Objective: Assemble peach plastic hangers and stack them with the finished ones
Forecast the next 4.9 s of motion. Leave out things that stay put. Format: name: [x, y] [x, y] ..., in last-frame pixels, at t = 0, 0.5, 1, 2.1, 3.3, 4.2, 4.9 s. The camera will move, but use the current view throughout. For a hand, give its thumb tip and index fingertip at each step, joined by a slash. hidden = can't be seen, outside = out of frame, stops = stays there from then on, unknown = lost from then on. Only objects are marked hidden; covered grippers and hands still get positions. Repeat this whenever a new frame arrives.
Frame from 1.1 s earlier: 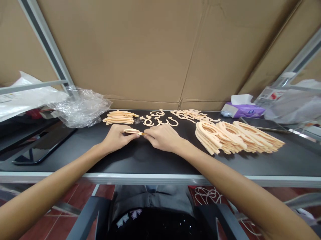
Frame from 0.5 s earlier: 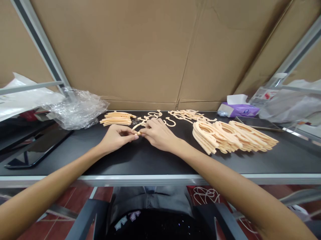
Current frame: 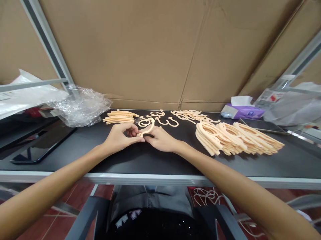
peach plastic hanger hook: [150, 127] [152, 125] [151, 128] [150, 132] [150, 120] [147, 113] [145, 113]
curved peach plastic hanger arm: [138, 135] [142, 138] [135, 141] [129, 139] [118, 137] [139, 122] [138, 122]
curved peach plastic hanger arm: hidden hidden hidden [125, 107] [155, 135] [157, 118] [152, 127]
left hand: [145, 140]/[138, 135] [145, 141]/[141, 136] [133, 129]/[132, 132] [132, 107]/[124, 107] [153, 135]/[152, 137] [144, 131]/[143, 126] [145, 126]/[144, 127]
right hand: [144, 137]/[136, 143] [145, 132]/[143, 136] [144, 133]/[152, 134] [148, 125]/[147, 122] [151, 126]/[151, 119] [155, 122]/[155, 119] [152, 126]/[152, 133]

